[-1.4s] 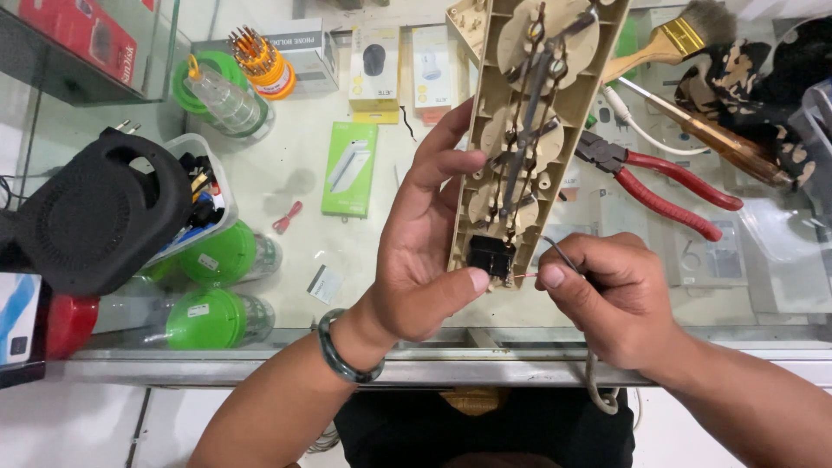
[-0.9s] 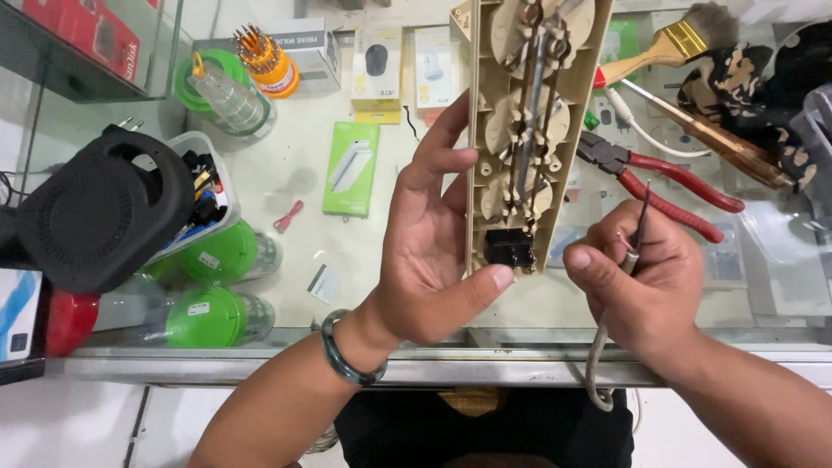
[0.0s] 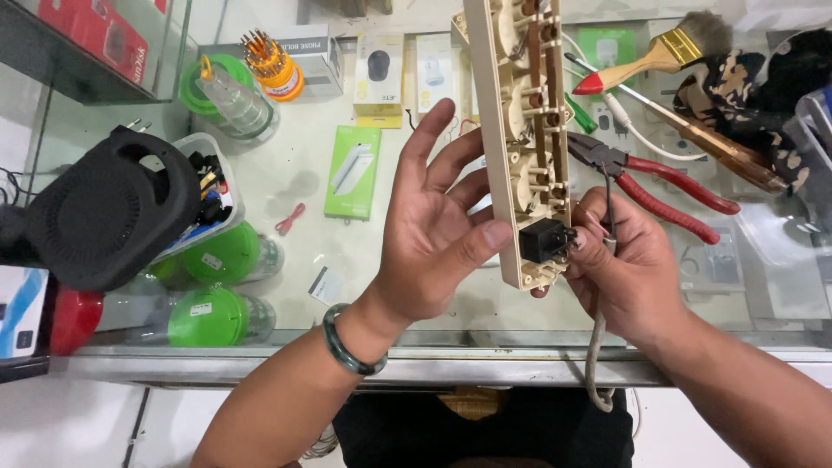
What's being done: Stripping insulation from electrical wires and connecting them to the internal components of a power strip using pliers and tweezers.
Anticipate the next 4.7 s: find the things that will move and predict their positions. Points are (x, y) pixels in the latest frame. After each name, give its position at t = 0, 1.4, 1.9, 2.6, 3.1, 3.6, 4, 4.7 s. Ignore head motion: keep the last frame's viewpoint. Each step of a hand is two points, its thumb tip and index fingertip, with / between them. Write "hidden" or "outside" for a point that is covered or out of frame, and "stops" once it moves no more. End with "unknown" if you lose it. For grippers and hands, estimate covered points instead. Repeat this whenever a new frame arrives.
beige three-socket power strip body: (525, 134) (500, 143) (491, 155) (464, 175) (458, 183) (463, 188) stops
grey power cable with stripped wire ends: (598, 331) (602, 337) (603, 340) (610, 360) (611, 359) (611, 361) (612, 359) (610, 354)
left hand: (500, 230)/(448, 110) (486, 222)/(462, 130) (497, 221)/(468, 127) (461, 216)/(496, 133) (410, 164)/(518, 163) (413, 166)/(520, 172) (419, 171)/(521, 174) (499, 185)/(466, 140)
right hand: (573, 238)/(586, 240) (544, 267)/(594, 248) (533, 274)/(593, 251) (577, 256)/(596, 277) (596, 253)/(592, 282) (593, 251)/(589, 282) (588, 255)/(589, 283) (589, 242)/(587, 274)

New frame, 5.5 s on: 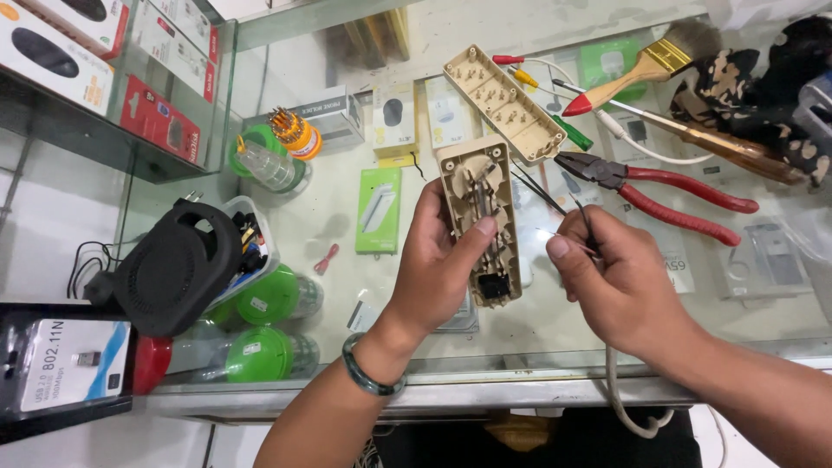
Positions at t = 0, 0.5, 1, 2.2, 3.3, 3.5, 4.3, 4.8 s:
beige three-socket power strip body: (482, 220) (522, 243) (525, 258) (453, 192) (447, 190) (448, 189) (457, 194) (476, 205)
grey power cable with stripped wire ends: (611, 355) (626, 341) (626, 339) (615, 357) (616, 359) (616, 359) (618, 365) (619, 368)
left hand: (490, 221)/(477, 176) (531, 269)/(520, 210) (515, 252)/(534, 216) (426, 185)/(439, 179) (415, 182)/(430, 175) (415, 183)/(431, 175) (436, 187)/(456, 174) (456, 191)/(480, 180)
right hand: (555, 239)/(578, 271) (576, 236)/(629, 248) (570, 236)/(624, 248) (552, 251)/(568, 277) (544, 261)/(576, 283) (542, 262)/(575, 285) (525, 273)/(565, 294) (518, 285)/(559, 302)

